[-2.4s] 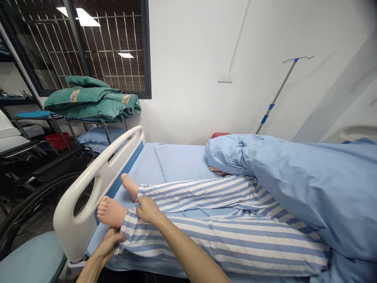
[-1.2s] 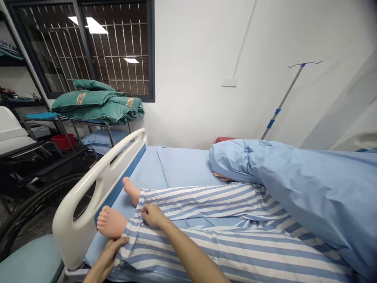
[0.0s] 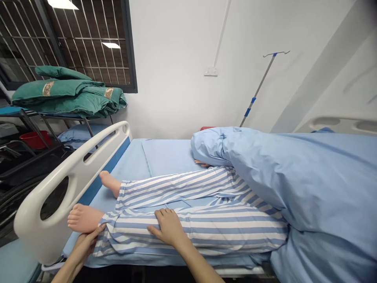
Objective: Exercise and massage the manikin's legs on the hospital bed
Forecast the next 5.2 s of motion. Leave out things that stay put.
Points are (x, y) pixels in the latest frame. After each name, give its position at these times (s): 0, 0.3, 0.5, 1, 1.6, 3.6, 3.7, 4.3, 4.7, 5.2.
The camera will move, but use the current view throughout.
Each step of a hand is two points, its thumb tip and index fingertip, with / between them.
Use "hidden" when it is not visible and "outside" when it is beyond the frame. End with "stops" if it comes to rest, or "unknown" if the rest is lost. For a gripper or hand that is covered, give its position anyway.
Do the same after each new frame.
manikin leg in striped pajamas: (174, 188) (174, 188) (174, 188) (174, 188) (179, 185) (188, 157) (188, 161) (187, 163) (196, 151) (200, 147)
right hand: (150, 227)/(156, 218) (149, 227)/(156, 218) (150, 226)/(156, 218) (164, 207)/(164, 200) (190, 198)/(190, 200) (201, 175)/(199, 169) (199, 177)/(197, 175) (195, 181)/(195, 175) (201, 171)/(203, 163) (204, 169)/(206, 159)

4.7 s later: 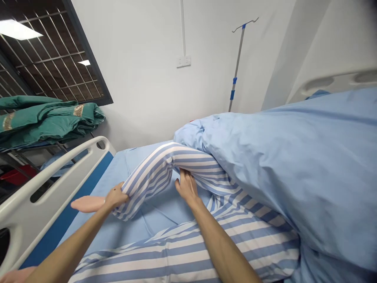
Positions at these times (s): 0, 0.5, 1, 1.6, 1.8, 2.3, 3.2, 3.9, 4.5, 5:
manikin leg in striped pajamas: (168, 156) (174, 150) (162, 163) (157, 178) (161, 168) (176, 151) (162, 169) (160, 181) (157, 181) (156, 182)
left hand: (125, 199)/(128, 189) (141, 198)/(142, 190) (102, 190)/(106, 181) (91, 191)/(96, 185) (98, 197)/(102, 189) (141, 203)/(142, 193) (103, 200)/(107, 190) (100, 208)/(106, 195) (96, 192)/(101, 180) (91, 187)/(99, 174)
right hand: (179, 179)/(180, 168) (181, 176)/(182, 163) (179, 182)/(178, 173) (174, 197)/(175, 186) (175, 189)/(176, 178) (182, 178)/(183, 165) (176, 188)/(176, 176) (175, 199)/(175, 188) (174, 198)/(174, 191) (173, 208)/(177, 211)

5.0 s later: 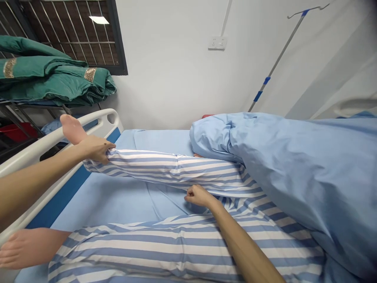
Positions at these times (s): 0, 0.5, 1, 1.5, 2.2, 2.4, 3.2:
manikin leg in striped pajamas: (177, 169) (174, 176) (171, 181) (170, 182) (170, 184) (170, 183) (164, 183)
right hand: (188, 198)/(191, 202) (188, 189)/(190, 194) (187, 191)/(187, 193) (187, 193)/(187, 197) (181, 191)/(181, 194) (159, 178)/(158, 175) (143, 175)/(143, 174)

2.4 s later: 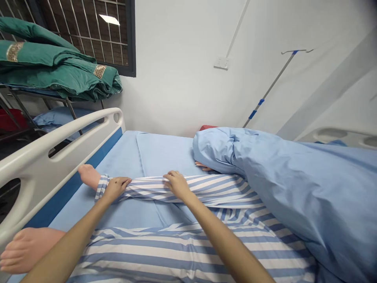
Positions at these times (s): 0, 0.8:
right hand: (168, 183)/(166, 180) (152, 179)/(152, 178)

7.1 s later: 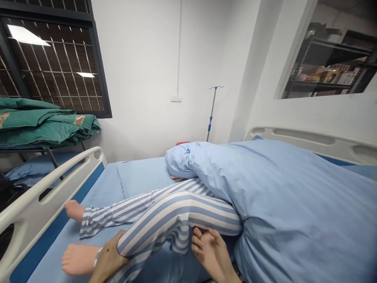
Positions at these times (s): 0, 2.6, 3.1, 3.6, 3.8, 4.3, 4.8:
manikin leg in striped pajamas: (183, 214) (171, 240) (164, 239) (158, 247) (160, 249) (161, 255) (161, 254)
right hand: (208, 227)/(202, 230) (182, 261)/(183, 269) (164, 250)/(159, 242) (153, 242)/(150, 249) (150, 245)/(149, 248) (148, 246)/(146, 237) (91, 252)/(89, 254)

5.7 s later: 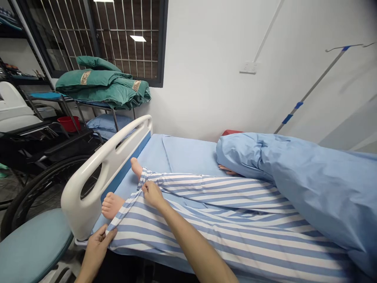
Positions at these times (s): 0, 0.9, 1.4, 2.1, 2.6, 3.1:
right hand: (145, 187)/(143, 190) (150, 196)/(150, 194) (173, 213)/(174, 212) (175, 213)/(175, 212) (174, 212)/(173, 210) (134, 174)/(138, 160)

